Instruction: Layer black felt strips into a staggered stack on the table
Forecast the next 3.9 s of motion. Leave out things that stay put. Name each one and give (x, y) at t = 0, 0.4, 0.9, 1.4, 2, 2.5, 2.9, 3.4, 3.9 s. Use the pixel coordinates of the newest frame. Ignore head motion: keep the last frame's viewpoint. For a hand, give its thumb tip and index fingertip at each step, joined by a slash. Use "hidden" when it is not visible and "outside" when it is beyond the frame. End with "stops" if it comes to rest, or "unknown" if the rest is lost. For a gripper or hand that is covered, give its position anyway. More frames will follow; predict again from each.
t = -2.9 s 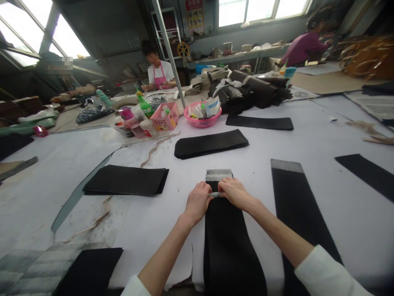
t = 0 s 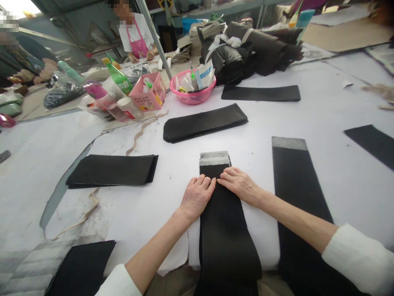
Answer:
folded black felt strip: (227, 228) (228, 229) (230, 230) (229, 231) (230, 229) (232, 230) (231, 230) (234, 233) (233, 234)
left hand: (211, 188)/(216, 180) (208, 189)/(213, 182) (206, 190)/(210, 183) (204, 189)/(208, 183) (203, 191)/(208, 184) (201, 192)/(208, 185) (197, 194)/(205, 186) (216, 190)/(221, 184) (217, 191)/(225, 182)
right hand: (223, 183)/(218, 183) (224, 184)/(220, 184) (225, 184)/(221, 184) (226, 184)/(221, 183) (227, 185)/(224, 183) (231, 183)/(227, 183) (231, 183)/(228, 183) (231, 183)/(229, 184) (235, 181)/(231, 182)

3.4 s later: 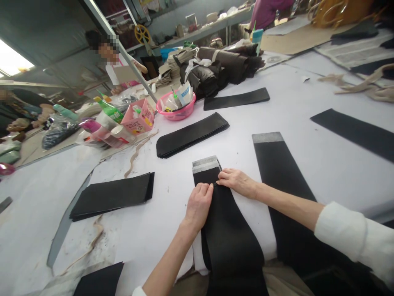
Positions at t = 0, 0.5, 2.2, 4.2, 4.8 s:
folded black felt strip: (230, 229) (229, 230) (229, 227) (213, 223) (209, 232)
left hand: (208, 192)/(211, 186) (210, 194)/(215, 184) (210, 194)/(214, 184) (188, 215)/(188, 222) (193, 225)/(192, 199)
right hand: (220, 183)/(219, 184) (223, 180)/(221, 183) (227, 186)/(216, 180) (219, 213)/(227, 211) (204, 202)/(209, 209)

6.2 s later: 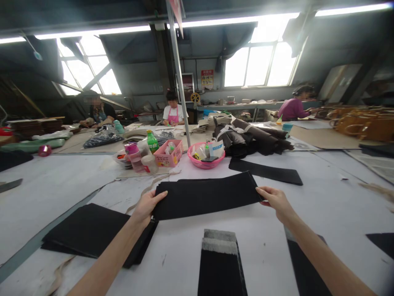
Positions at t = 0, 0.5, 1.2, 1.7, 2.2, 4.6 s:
folded black felt strip: (206, 196) (211, 189) (207, 194) stops
black felt strip with gray end: (219, 271) (219, 271) outside outside outside hidden
left hand: (169, 193)/(169, 192) (179, 192)/(175, 189) outside outside unknown
right hand: (256, 187)/(254, 190) (246, 185)/(247, 188) (235, 295)/(230, 284) outside outside unknown

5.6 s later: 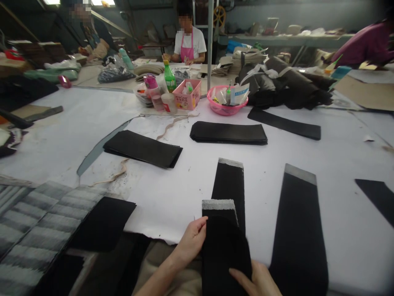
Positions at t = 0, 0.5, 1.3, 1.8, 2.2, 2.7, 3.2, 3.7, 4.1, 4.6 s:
black felt strip with gray end: (224, 247) (226, 248) (229, 237) (230, 247) (233, 253) (232, 254) (231, 255) (232, 254) (232, 254) (235, 255)
bunch of plain black felt strips: (299, 243) (299, 243) (303, 242) (303, 261) (304, 278) outside outside outside outside outside
left hand: (212, 223)/(218, 228) (211, 240)/(216, 223) (206, 243)/(217, 232) (209, 238)/(216, 230) (219, 238)/(227, 233) (220, 241)/(227, 236) (220, 238)/(227, 234) (220, 239)/(226, 235) (220, 239)/(227, 235) (229, 246)/(236, 243)
right hand: (230, 267)/(227, 266) (244, 258)/(251, 268) (292, 238)/(291, 238) (292, 237)/(292, 241) (290, 267)/(285, 241) outside/(283, 259) (286, 295)/(280, 258) outside/(300, 281) (319, 293)/(317, 295) (326, 287)/(312, 284)

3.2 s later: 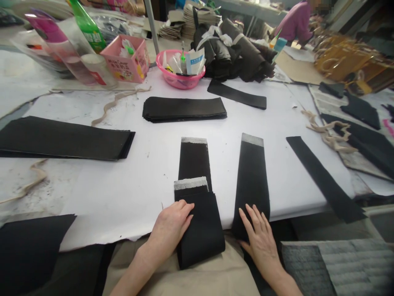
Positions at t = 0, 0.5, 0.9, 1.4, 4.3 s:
black felt strip with gray end: (199, 224) (199, 223) (200, 223) (201, 224) (192, 182)
bunch of plain black felt strips: (255, 232) (258, 241) (258, 240) (261, 238) (249, 210)
left hand: (189, 213)/(196, 207) (189, 213)/(195, 208) (190, 214)/(196, 208) (198, 216)/(205, 211) (211, 247)/(224, 235)
right hand: (245, 232)/(240, 209) (259, 235)/(253, 220) (265, 223)/(264, 224) (269, 217)/(261, 218) (280, 175)/(270, 167)

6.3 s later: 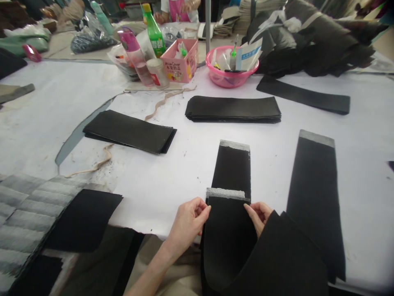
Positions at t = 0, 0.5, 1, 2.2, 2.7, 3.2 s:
bunch of plain black felt strips: (268, 267) (264, 258) (262, 252) (263, 260) (262, 258) (262, 256)

